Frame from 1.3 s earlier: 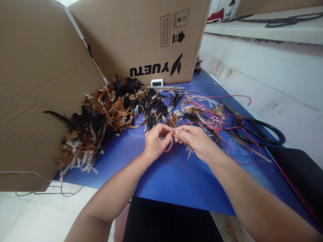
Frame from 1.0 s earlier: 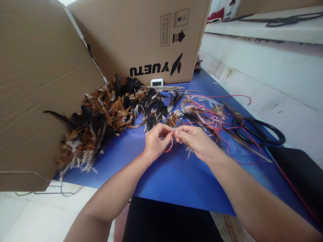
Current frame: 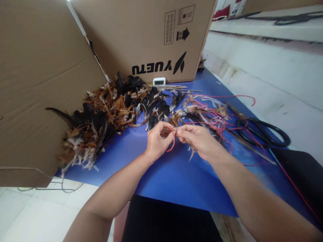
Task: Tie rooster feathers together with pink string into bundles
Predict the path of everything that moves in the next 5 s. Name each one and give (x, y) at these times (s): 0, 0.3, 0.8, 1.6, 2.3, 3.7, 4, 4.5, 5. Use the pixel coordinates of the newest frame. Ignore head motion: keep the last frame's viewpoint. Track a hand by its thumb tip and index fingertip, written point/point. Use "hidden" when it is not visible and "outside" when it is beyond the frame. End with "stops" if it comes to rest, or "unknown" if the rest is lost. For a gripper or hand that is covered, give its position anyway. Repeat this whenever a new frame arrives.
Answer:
left hand: (176, 133)/(172, 130) (176, 133)/(172, 130) (177, 134)/(173, 130) (176, 133)/(171, 128) (178, 135)/(172, 126) (180, 134)/(171, 125) (180, 136)/(173, 125) (180, 135)/(174, 125) (179, 137)/(176, 124)

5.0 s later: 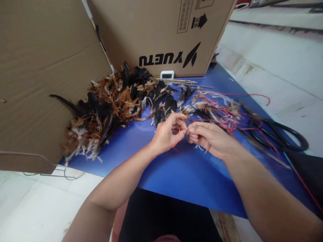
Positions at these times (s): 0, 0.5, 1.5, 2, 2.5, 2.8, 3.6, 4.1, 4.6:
small feather bundle with pink string: (189, 132) (188, 132) (188, 131) (188, 130) (187, 129) (186, 130) (185, 128) (184, 127) (184, 125)
left hand: (189, 133)/(186, 119) (185, 132)/(186, 119) (189, 130)/(183, 118) (189, 129)/(181, 118) (187, 127)/(183, 125) (186, 129)/(183, 126) (183, 126)/(185, 131) (187, 123)/(183, 128) (184, 121)/(180, 125)
right hand: (188, 130)/(192, 133) (186, 132)/(189, 132) (188, 131)/(190, 132) (187, 129)/(188, 131) (186, 127)/(186, 130) (186, 129)/(187, 132) (187, 129)/(189, 133) (185, 128)/(186, 132) (188, 127)/(186, 128)

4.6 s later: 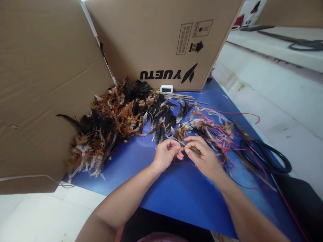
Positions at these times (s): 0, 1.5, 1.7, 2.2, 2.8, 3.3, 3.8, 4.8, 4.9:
left hand: (185, 145)/(180, 147) (178, 145)/(179, 144) (179, 145)/(180, 145) (181, 145)/(180, 145) (181, 145)/(180, 145) (179, 146)/(180, 146) (179, 146)/(182, 147) (184, 151)/(186, 152) (183, 149)/(185, 151)
right hand: (188, 149)/(186, 150) (179, 147)/(180, 149) (179, 147)/(181, 149) (182, 148)/(184, 146) (179, 148)/(180, 146) (182, 149)/(185, 151) (185, 149)/(188, 151) (183, 149)/(186, 150) (184, 148)/(186, 149)

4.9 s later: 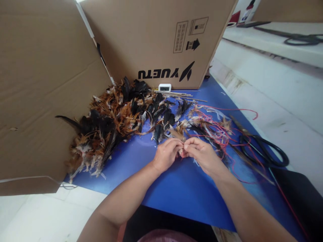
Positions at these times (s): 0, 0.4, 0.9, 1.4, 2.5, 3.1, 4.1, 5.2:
small feather bundle with pink string: (181, 144) (181, 144) (181, 144) (181, 146) (182, 144) (183, 146) (185, 148) (185, 154)
left hand: (181, 147)/(184, 148) (182, 148)/(185, 148) (180, 148)/(184, 149) (180, 146)/(181, 148) (182, 147)/(181, 146) (183, 152)/(186, 139) (186, 149)/(185, 151) (189, 156)/(186, 158)
right hand: (183, 146)/(185, 146) (183, 146)/(186, 146) (184, 147)/(186, 147) (183, 146)/(185, 147) (183, 149)/(186, 154) (184, 147)/(185, 153) (187, 146)/(185, 146) (191, 149)/(193, 147)

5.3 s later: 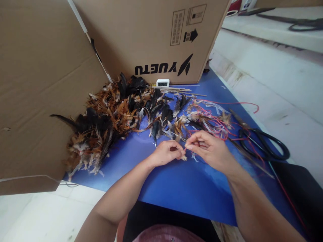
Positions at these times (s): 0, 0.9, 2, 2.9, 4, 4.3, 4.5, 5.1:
small feather bundle with pink string: (182, 151) (182, 151) (181, 148) (182, 148) (182, 144) stops
left hand: (186, 153)/(184, 156) (184, 154)/(184, 156) (182, 147)/(180, 148) stops
right hand: (186, 146)/(188, 144) (192, 139)/(187, 139) (183, 148)/(183, 150) (184, 145)/(181, 147) stops

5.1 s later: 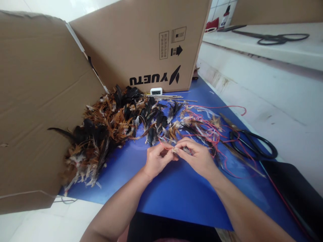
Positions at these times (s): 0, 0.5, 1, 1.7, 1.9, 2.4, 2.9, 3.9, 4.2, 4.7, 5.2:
left hand: (175, 152)/(174, 151) (174, 152)/(174, 152) (175, 153)/(174, 152) (173, 155)/(174, 151) (173, 154)/(174, 150) (173, 155)/(175, 151) (174, 155)/(174, 152) (175, 158)/(177, 155) (175, 158)/(176, 154) (173, 151)/(171, 150) (171, 146)/(168, 146)
right hand: (176, 148)/(176, 151) (178, 149)/(176, 152) (177, 150)/(178, 154) (178, 157)/(175, 157) (177, 157)/(174, 158) (184, 153)/(179, 150) (180, 152)/(175, 150) (180, 154)/(181, 157) (180, 152)/(181, 156) (184, 149)/(185, 151) (183, 146)/(184, 149)

